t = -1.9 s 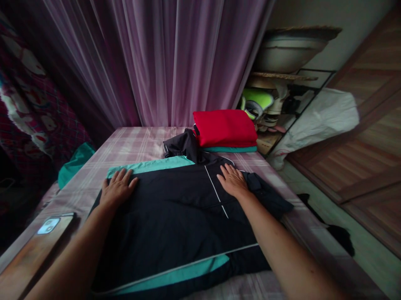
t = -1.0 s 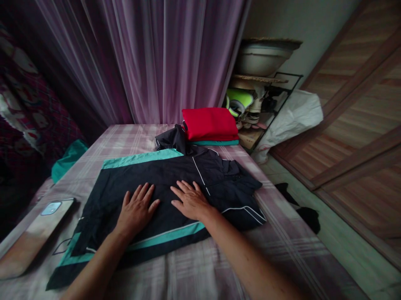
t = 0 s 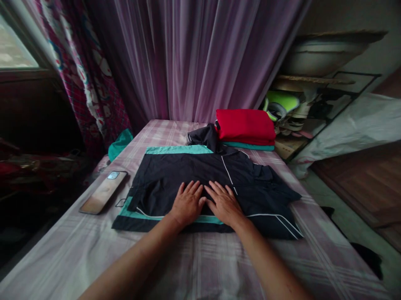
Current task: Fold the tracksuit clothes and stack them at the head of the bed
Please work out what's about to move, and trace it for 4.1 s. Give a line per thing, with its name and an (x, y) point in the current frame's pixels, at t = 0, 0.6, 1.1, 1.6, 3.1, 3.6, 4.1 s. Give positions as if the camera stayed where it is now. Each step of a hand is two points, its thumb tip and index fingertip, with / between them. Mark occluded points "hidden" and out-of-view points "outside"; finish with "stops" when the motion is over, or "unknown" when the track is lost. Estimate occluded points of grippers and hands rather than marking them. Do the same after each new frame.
navy and teal tracksuit jacket: (204, 185) (204, 185) (204, 185) (204, 185) (204, 185) (200, 175) (203, 182)
left hand: (203, 197)/(203, 185) (172, 183)/(172, 177) (163, 160)/(158, 154) (163, 154)/(157, 148) (162, 153)/(158, 147) (161, 153)/(159, 147) (151, 153)/(154, 149)
right hand: (207, 199)/(204, 186) (207, 200)/(203, 189) (206, 202)/(203, 190) (222, 161)/(222, 153) (235, 155)/(233, 152) (213, 131)/(213, 131) (231, 161)/(230, 160)

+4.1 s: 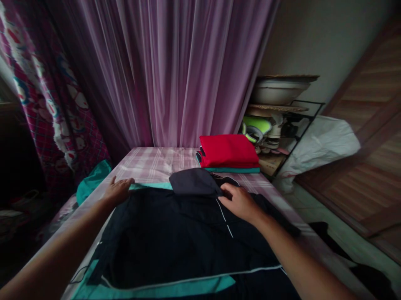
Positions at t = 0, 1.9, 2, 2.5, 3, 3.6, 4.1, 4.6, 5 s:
navy and teal tracksuit jacket: (191, 235) (193, 239) (194, 238) (195, 245) (196, 241) (205, 240) (203, 237) (197, 238) (199, 238)
left hand: (131, 190)/(135, 184) (137, 193)/(136, 192) (137, 195)/(137, 190) (144, 198)/(145, 184) (167, 214)/(169, 207) (196, 239)/(201, 235) (239, 266)/(237, 262) unknown
right hand: (221, 196)/(219, 195) (244, 189)/(235, 186) (243, 188)/(234, 185) (203, 205)/(196, 201) (226, 214)/(215, 212) (240, 190)/(232, 189) (228, 192)/(224, 192) (239, 210)/(223, 205) (238, 212)/(226, 207)

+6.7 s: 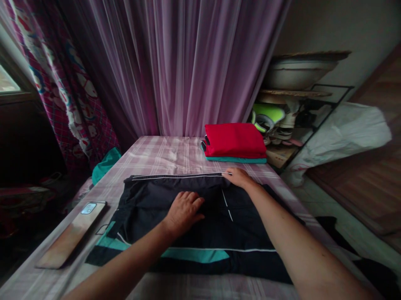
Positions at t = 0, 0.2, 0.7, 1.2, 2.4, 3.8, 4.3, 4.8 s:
navy and teal tracksuit jacket: (199, 218) (199, 219) (198, 220) (198, 220) (198, 220) (198, 220) (198, 220) (190, 221)
left hand: (200, 212)/(201, 200) (202, 211)/(202, 212) (178, 194)/(180, 185) (166, 192)/(165, 180) (168, 193)/(166, 180) (145, 172)/(139, 160) (132, 185)/(131, 179) (118, 226)/(111, 228)
right hand: (223, 174)/(225, 176) (223, 172)/(225, 174) (206, 178)/(202, 171) (192, 182)/(195, 175) (197, 186)/(201, 178) (187, 195)/(190, 185) (187, 195)/(190, 186) (144, 180)/(144, 176)

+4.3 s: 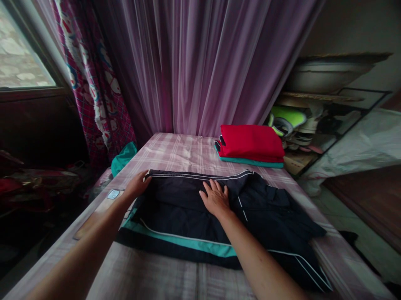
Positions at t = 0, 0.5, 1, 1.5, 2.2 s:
navy and teal tracksuit jacket: (213, 217) (206, 215) (204, 213) (227, 218) (244, 218)
left hand: (150, 177)/(149, 171) (139, 212)/(132, 214) (138, 218)/(131, 218) (181, 211)/(179, 193) (247, 228)/(239, 218)
right hand: (201, 191)/(204, 183) (162, 173)/(161, 170) (155, 175)/(153, 174) (201, 160)/(194, 161) (215, 185)/(210, 178)

